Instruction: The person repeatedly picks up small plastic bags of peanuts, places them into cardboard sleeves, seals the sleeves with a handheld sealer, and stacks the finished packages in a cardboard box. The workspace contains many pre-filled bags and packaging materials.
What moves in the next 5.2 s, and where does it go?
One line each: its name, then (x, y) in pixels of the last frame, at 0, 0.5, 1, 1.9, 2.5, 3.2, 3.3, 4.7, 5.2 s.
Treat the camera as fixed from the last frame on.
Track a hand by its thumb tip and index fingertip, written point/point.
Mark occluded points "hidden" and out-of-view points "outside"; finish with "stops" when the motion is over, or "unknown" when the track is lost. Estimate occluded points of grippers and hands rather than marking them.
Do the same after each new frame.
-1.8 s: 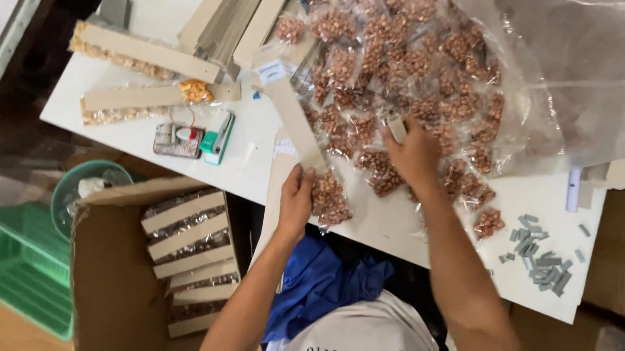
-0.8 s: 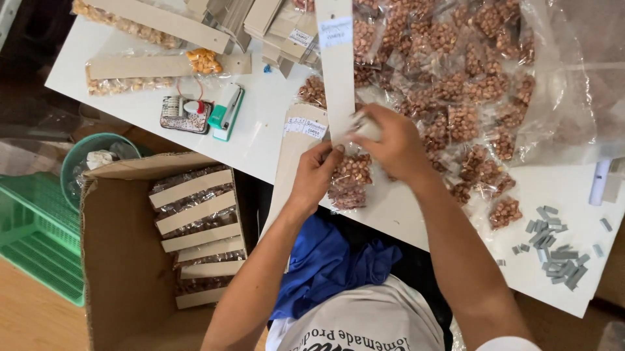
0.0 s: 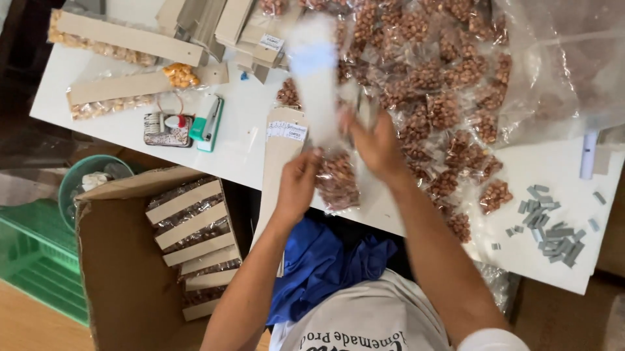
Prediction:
beige handheld stapler: (366, 112) (334, 198) (337, 190) (341, 173) (372, 90) (357, 92) (359, 80) (343, 88) (374, 60)
labelled cardboard strip for peanut bags: (320, 107) (314, 101) (334, 111) (330, 118) (335, 123) (335, 130) (337, 132) (337, 152) (322, 150)
small bag of peanuts: hidden (322, 152) (338, 163) hidden hidden hidden hidden hidden hidden
left hand: (320, 153)/(327, 157) (301, 134)/(317, 138) (334, 150)/(335, 166) (319, 131)/(332, 141) (329, 140)/(334, 144) (324, 122)/(340, 130) (322, 128)/(336, 141) (319, 130)/(326, 150) (298, 125)/(306, 127)
right hand: (346, 118)/(338, 120) (324, 174)/(329, 173) (363, 92)/(353, 98) (336, 152)/(336, 146) (371, 91)/(367, 84) (337, 104)/(350, 92) (334, 85)/(348, 76) (337, 51)/(323, 81) (376, 75)/(385, 57)

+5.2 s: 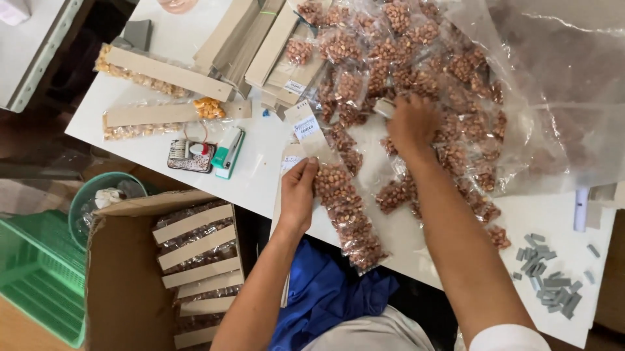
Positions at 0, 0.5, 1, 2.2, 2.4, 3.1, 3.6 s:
beige handheld stapler: (385, 108) (343, 143) (358, 129) (389, 240) (384, 231) (374, 205) (376, 219)
labelled cardboard strip for peanut bags: (334, 185) (343, 187) (348, 197) (334, 216) (335, 211) (203, 235) (132, 250)
small bag of peanuts: (393, 143) (336, 170) (346, 175) (309, 175) (312, 175) hidden hidden
left hand: (314, 162)/(321, 163) (318, 144)/(328, 148) (333, 167)/(343, 175) (293, 167)/(302, 179) (295, 167)/(305, 179) (168, 232)/(187, 237) (141, 254)/(150, 244)
right hand: (386, 121)/(395, 106) (348, 152)/(338, 123) (366, 96)/(343, 113) (373, 258)/(373, 244) (371, 236)/(365, 232) (355, 209)/(367, 198) (374, 209)/(377, 209)

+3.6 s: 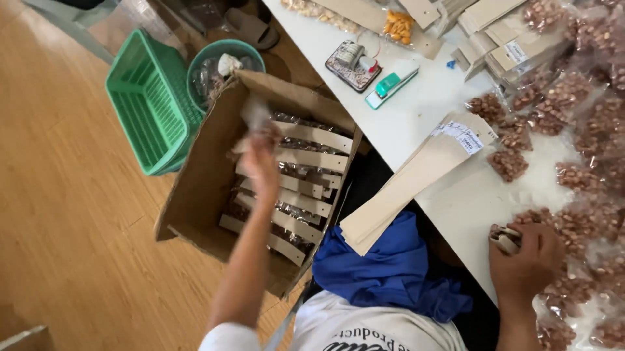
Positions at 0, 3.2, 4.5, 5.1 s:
beige handheld stapler: (505, 239) hidden (619, 208) outside
labelled cardboard strip for peanut bags: (415, 177) (415, 177) (465, 96) (612, 110)
small bag of peanuts: hidden hidden (602, 190) (552, 245)
left hand: (264, 135)/(274, 131) (520, 247)/(539, 217) (435, 201)/(433, 197) (573, 222)/(581, 221)
right hand: (509, 229)/(516, 231) outside (599, 206)/outside (585, 228)/(614, 217)

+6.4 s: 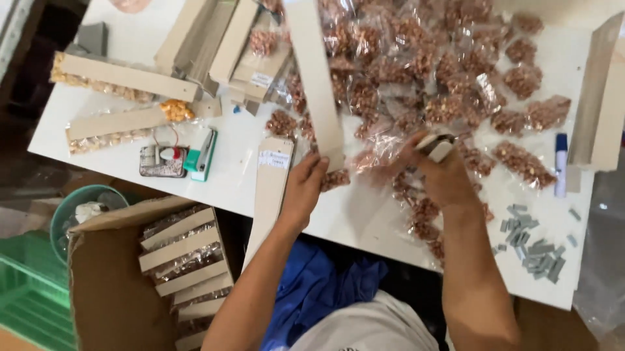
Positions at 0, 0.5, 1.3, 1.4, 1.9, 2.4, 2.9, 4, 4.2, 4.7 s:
beige handheld stapler: (436, 147) (383, 127) (372, 150) (367, 146) (377, 148) (385, 149) (360, 143) (382, 119) (397, 122) (433, 130)
labelled cardboard strip for peanut bags: (315, 73) (336, 74) (319, 79) (325, 81) (345, 83) (321, 93) (352, 95) (345, 117) (354, 122) (328, 140)
small bag of peanuts: (376, 158) (346, 177) (339, 184) hidden hidden hidden hidden hidden hidden hidden
small bag of peanuts: hidden hidden hidden hidden hidden (377, 162) (350, 181) hidden hidden hidden
left hand: (322, 161)/(332, 160) (332, 161)/(340, 181) (317, 152)/(321, 153) (326, 157)/(338, 161) (344, 167)/(347, 186) (322, 159)/(329, 165) (346, 166)/(351, 170) (339, 164)/(341, 185) (351, 180)/(359, 179) (332, 165)/(336, 158)
right hand: (391, 161)/(394, 149) (358, 122)/(357, 129) (356, 152)/(364, 152) (349, 153)/(359, 151) (369, 104)/(343, 111) (365, 152)/(374, 140) (373, 94)/(349, 118) (357, 111)/(354, 117) (381, 110)/(352, 137) (400, 146)/(400, 133)

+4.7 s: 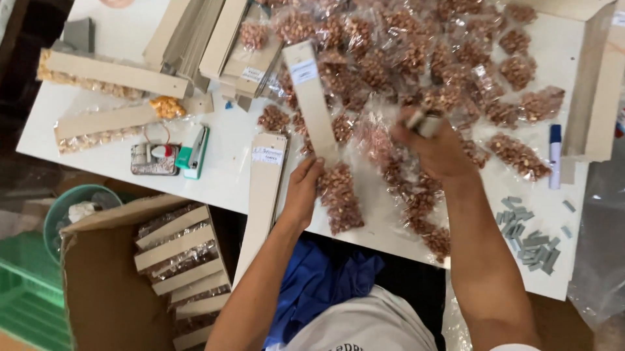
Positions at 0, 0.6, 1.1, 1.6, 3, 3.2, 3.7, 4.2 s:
beige handheld stapler: (426, 122) (354, 142) (395, 131) (369, 124) (384, 150) (368, 133) (391, 139) (416, 141)
labelled cardboard strip for peanut bags: (321, 135) (343, 138) (322, 152) (336, 138) (336, 151) (348, 150) (374, 169) (358, 161)
small bag of peanuts: (376, 139) (347, 181) (337, 178) hidden hidden hidden hidden hidden
small bag of peanuts: hidden hidden (374, 126) (347, 171) hidden hidden hidden hidden
left hand: (325, 159)/(330, 152) (340, 166)/(346, 172) (323, 151)/(318, 147) (330, 149)/(337, 170) (328, 148)/(332, 145) (338, 147)/(342, 164) (365, 168)/(373, 162) (347, 141)/(345, 137)
right hand: (393, 139)/(393, 125) (361, 99)/(341, 120) (388, 133)/(396, 116) (343, 126)/(354, 129) (365, 163)/(369, 155) (349, 139)/(360, 128) (416, 100)/(389, 100) (412, 135)/(419, 118)

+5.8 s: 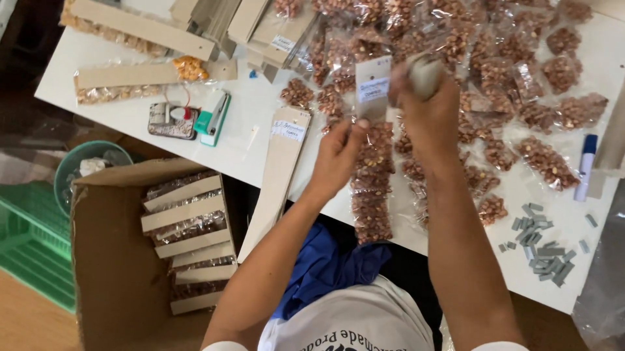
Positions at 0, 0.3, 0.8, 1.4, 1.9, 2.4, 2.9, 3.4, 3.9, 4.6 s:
beige handheld stapler: (425, 76) (413, 107) (465, 152) (519, 198) (410, 215) (393, 220) (356, 187) (375, 164) (327, 147) (376, 146)
labelled cardboard strip for peanut bags: (373, 148) (370, 184) (68, 292) hidden hidden hidden hidden hidden hidden hidden
labelled cardboard strip for peanut bags: (274, 183) (274, 183) (274, 183) (274, 183) (274, 183) (262, 167) (320, 86) (320, 78) (302, 73) (284, 67)
small bag of peanuts: hidden hidden hidden hidden hidden (420, 185) (322, 208) (323, 200) (312, 185) (307, 175)
left hand: (365, 125)/(366, 142) (367, 165)/(371, 159) (53, 307)/(84, 289) (220, 258)/(218, 246) (266, 249)/(243, 231) (253, 243)/(246, 244) (305, 178)/(322, 178) (313, 173)/(324, 175) (301, 172)/(293, 165) (295, 154)/(297, 151)
right hand: (396, 73)/(397, 82) (448, 73)/(407, 87) unknown

